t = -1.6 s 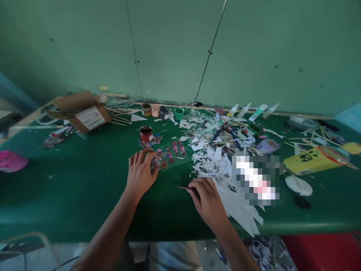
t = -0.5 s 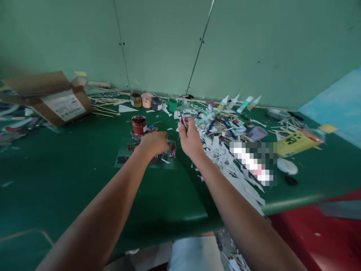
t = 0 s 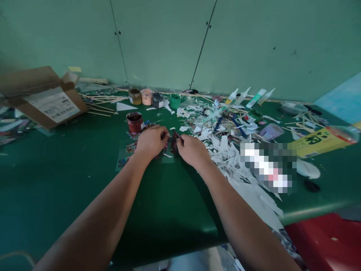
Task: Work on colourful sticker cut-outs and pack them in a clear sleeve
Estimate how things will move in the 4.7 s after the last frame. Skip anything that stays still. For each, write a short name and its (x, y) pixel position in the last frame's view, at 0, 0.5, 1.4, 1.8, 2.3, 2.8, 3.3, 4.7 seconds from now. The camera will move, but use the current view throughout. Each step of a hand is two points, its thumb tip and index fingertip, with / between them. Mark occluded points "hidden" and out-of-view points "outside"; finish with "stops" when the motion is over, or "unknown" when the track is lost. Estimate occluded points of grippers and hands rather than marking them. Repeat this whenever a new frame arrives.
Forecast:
slim craft knife: (178, 137) (175, 137) (173, 138) (174, 141) (175, 145) (176, 148) (175, 150) (188, 134)
left hand: (166, 135)/(167, 136) (167, 134)/(168, 135) (167, 136)/(169, 138) (168, 137)/(169, 139) (167, 135)/(169, 138) (166, 135)/(169, 137) (167, 134)/(169, 137) (154, 123)/(153, 125)
right hand: (177, 141)/(177, 147) (177, 141)/(178, 143) (175, 143)/(175, 144) (175, 147)/(174, 150) (176, 145)/(176, 155) (175, 146)/(174, 157) (174, 151)/(174, 160) (184, 139)/(185, 142)

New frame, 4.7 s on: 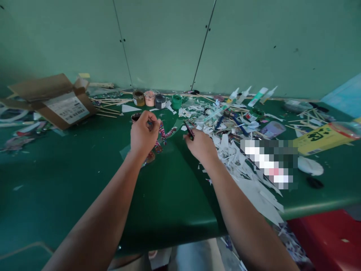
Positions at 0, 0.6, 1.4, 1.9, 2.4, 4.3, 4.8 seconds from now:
clear plastic sheet with colourful stickers: (150, 147) (147, 156) (149, 157) (151, 156) (150, 151) (147, 156) (147, 156)
slim craft knife: (190, 132) (190, 124) (180, 137) (181, 132) hidden hidden (191, 133)
pink sticker strip on clear film: (170, 132) (176, 129) (174, 143) (174, 143) hidden (177, 132) (180, 131)
left hand: (157, 121)/(156, 123) (168, 127)/(169, 120) (160, 146)/(156, 148) (160, 153)/(160, 153) (172, 147)/(174, 137) (177, 131)/(180, 136) (179, 130)/(180, 137)
right hand: (186, 136)/(187, 140) (185, 125)/(181, 126) (177, 139)/(180, 131) (176, 137)/(178, 134) unknown

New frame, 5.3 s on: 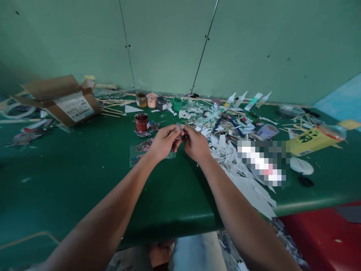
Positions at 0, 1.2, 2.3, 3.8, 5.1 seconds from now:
slim craft knife: (186, 133) (197, 128) (185, 130) stops
pink sticker strip on clear film: (180, 130) (186, 134) (165, 122) (175, 118) (171, 114)
left hand: (181, 129)/(181, 137) (188, 137)/(187, 146) (176, 123)/(178, 134) (179, 128)/(177, 138) (177, 125)/(174, 135)
right hand: (186, 139)/(176, 129) (190, 126)/(187, 132) (183, 130)/(176, 130) (189, 125)/(187, 137) (181, 131)/(174, 133)

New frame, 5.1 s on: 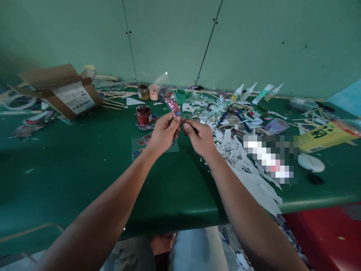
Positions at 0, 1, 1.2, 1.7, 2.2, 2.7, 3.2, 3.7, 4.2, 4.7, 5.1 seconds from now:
slim craft knife: (190, 124) (191, 126) (191, 126) (191, 126) (186, 125) (185, 126) (184, 127) (185, 126) (185, 125) (187, 125) (202, 124)
pink sticker strip on clear film: (173, 105) (174, 104) (173, 106) (173, 105) (169, 109) (166, 108) (166, 110) (168, 108) (167, 108) (168, 106) (180, 112)
left hand: (180, 117)/(177, 127) (180, 117)/(177, 127) (180, 117)/(178, 125) (180, 117)/(177, 126) (178, 116)/(177, 125) (178, 117)/(178, 125) (177, 119)/(176, 127) (177, 117)/(177, 126) (177, 115)/(177, 124) (180, 117)/(179, 127) (188, 125)/(184, 135)
right hand: (184, 123)/(176, 126) (182, 123)/(177, 123) (183, 123)/(177, 123) (182, 123)/(177, 120) (182, 122)/(174, 119) (182, 124)/(174, 120) (181, 126)/(172, 117) (179, 124)/(171, 120) (180, 123)/(173, 111) (184, 124)/(176, 113) (200, 112)/(192, 116)

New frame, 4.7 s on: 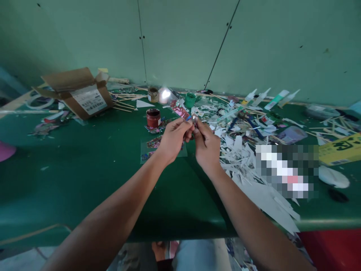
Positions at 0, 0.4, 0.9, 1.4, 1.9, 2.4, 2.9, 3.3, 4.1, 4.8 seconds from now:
slim craft knife: (199, 130) (215, 130) (202, 139) (200, 138) (196, 141) (195, 137) (193, 139) (196, 140) (205, 132) (201, 132)
pink sticker strip on clear film: (180, 110) (192, 116) (186, 125) (186, 126) (188, 127) (183, 124) (184, 124) (184, 125) (194, 112) (192, 108)
left hand: (191, 121)/(191, 131) (199, 129)/(196, 140) (196, 117)/(188, 137) (196, 119)/(183, 137) (198, 122)/(185, 142) (191, 117)/(181, 135) (191, 119)/(181, 135) (191, 119)/(182, 136) (197, 126)/(196, 137) (192, 123)/(193, 133)
right hand: (195, 128)/(187, 117) (213, 117)/(204, 120) (198, 126)/(197, 137) (196, 129)/(200, 145) (195, 135)/(193, 149) (193, 134)/(197, 147) (191, 135)/(192, 148) (195, 132)/(196, 146) (207, 121)/(199, 132) (199, 125)/(193, 136)

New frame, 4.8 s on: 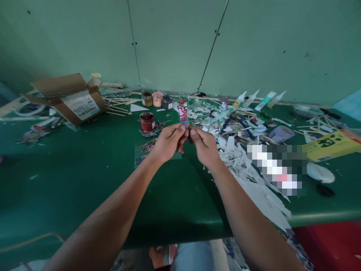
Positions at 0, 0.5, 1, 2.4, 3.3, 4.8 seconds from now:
pink sticker strip on clear film: (183, 112) (185, 113) (187, 113) (183, 120) (187, 121) (187, 120)
left hand: (184, 127)/(185, 136) (186, 127)/(185, 138) (187, 128)/(184, 139) (183, 122)/(177, 136) (186, 124)/(181, 138) (187, 123)/(182, 137)
right hand: (190, 129)/(186, 139) (190, 130)/(185, 140) (190, 129)/(187, 140) (190, 131)/(186, 139) (187, 136)/(188, 143) (189, 130)/(189, 138)

